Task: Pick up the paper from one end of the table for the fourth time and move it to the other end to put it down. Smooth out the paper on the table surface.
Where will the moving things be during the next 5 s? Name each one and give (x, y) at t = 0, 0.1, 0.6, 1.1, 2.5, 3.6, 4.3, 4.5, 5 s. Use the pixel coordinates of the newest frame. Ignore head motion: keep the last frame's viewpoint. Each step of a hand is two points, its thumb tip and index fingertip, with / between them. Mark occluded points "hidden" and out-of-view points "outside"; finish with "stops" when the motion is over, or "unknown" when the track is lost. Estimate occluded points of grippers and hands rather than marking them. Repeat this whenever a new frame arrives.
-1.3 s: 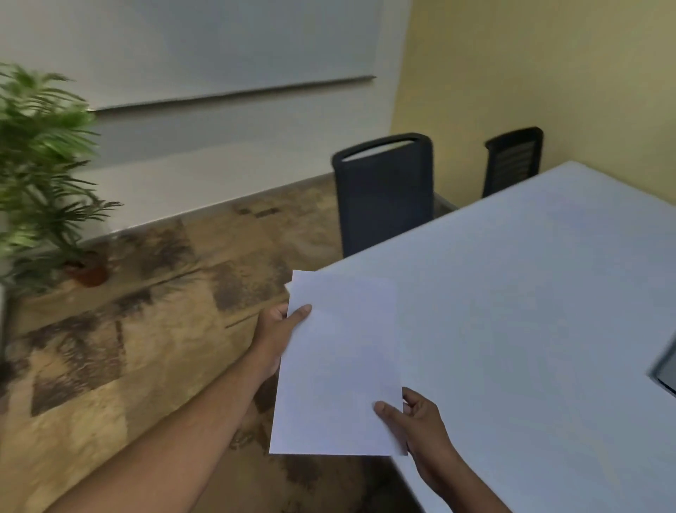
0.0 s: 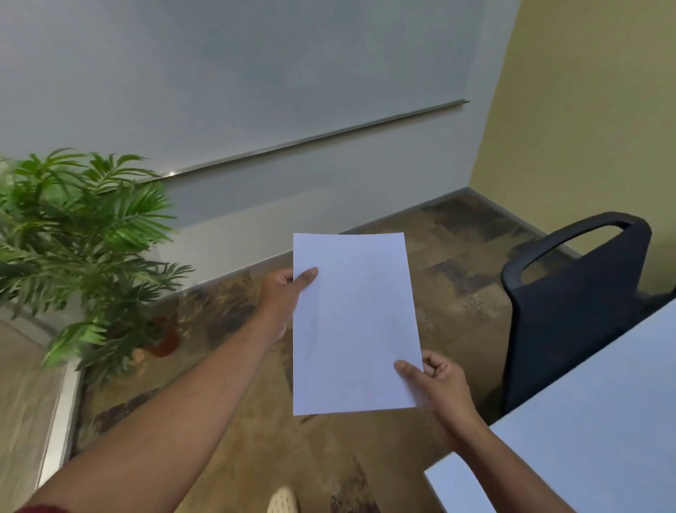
white sheet of paper: (354, 320) (357, 304) (385, 227) (489, 202) outside outside outside (675, 444) outside
left hand: (314, 271)/(316, 277) (324, 258)/(326, 262) (380, 183)/(376, 196) (502, 158)/(495, 173) outside outside outside outside (637, 369)/(667, 403)
right hand: (400, 363)/(401, 361) (399, 344)/(400, 343) (393, 267)/(400, 269) (478, 239)/(487, 241) (628, 246)/(633, 249) (628, 398)/(626, 407) (597, 421)/(604, 433) (599, 421)/(604, 435) (587, 395)/(613, 438)

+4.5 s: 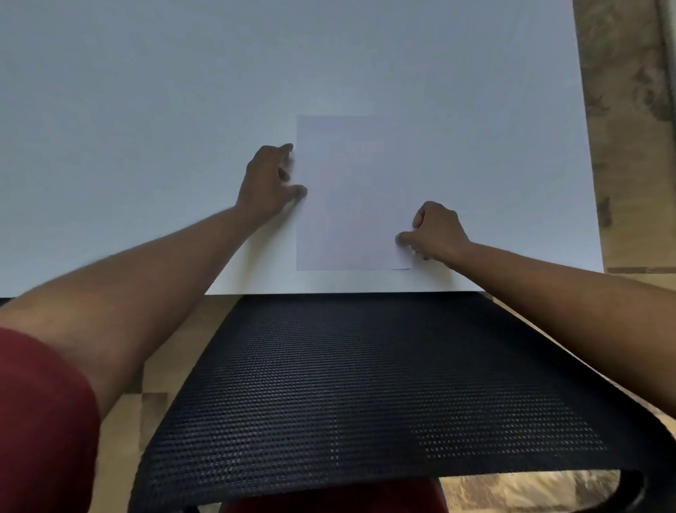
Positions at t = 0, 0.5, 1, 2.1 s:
white sheet of paper: (354, 191) (351, 192) (352, 174) (353, 165)
left hand: (304, 193)/(291, 153) (303, 259)/(302, 220) (308, 241)/(304, 200) (309, 235)/(307, 188)
right hand: (404, 240)/(417, 229) (398, 265)/(400, 224) (397, 243)/(398, 201) (399, 231)/(401, 190)

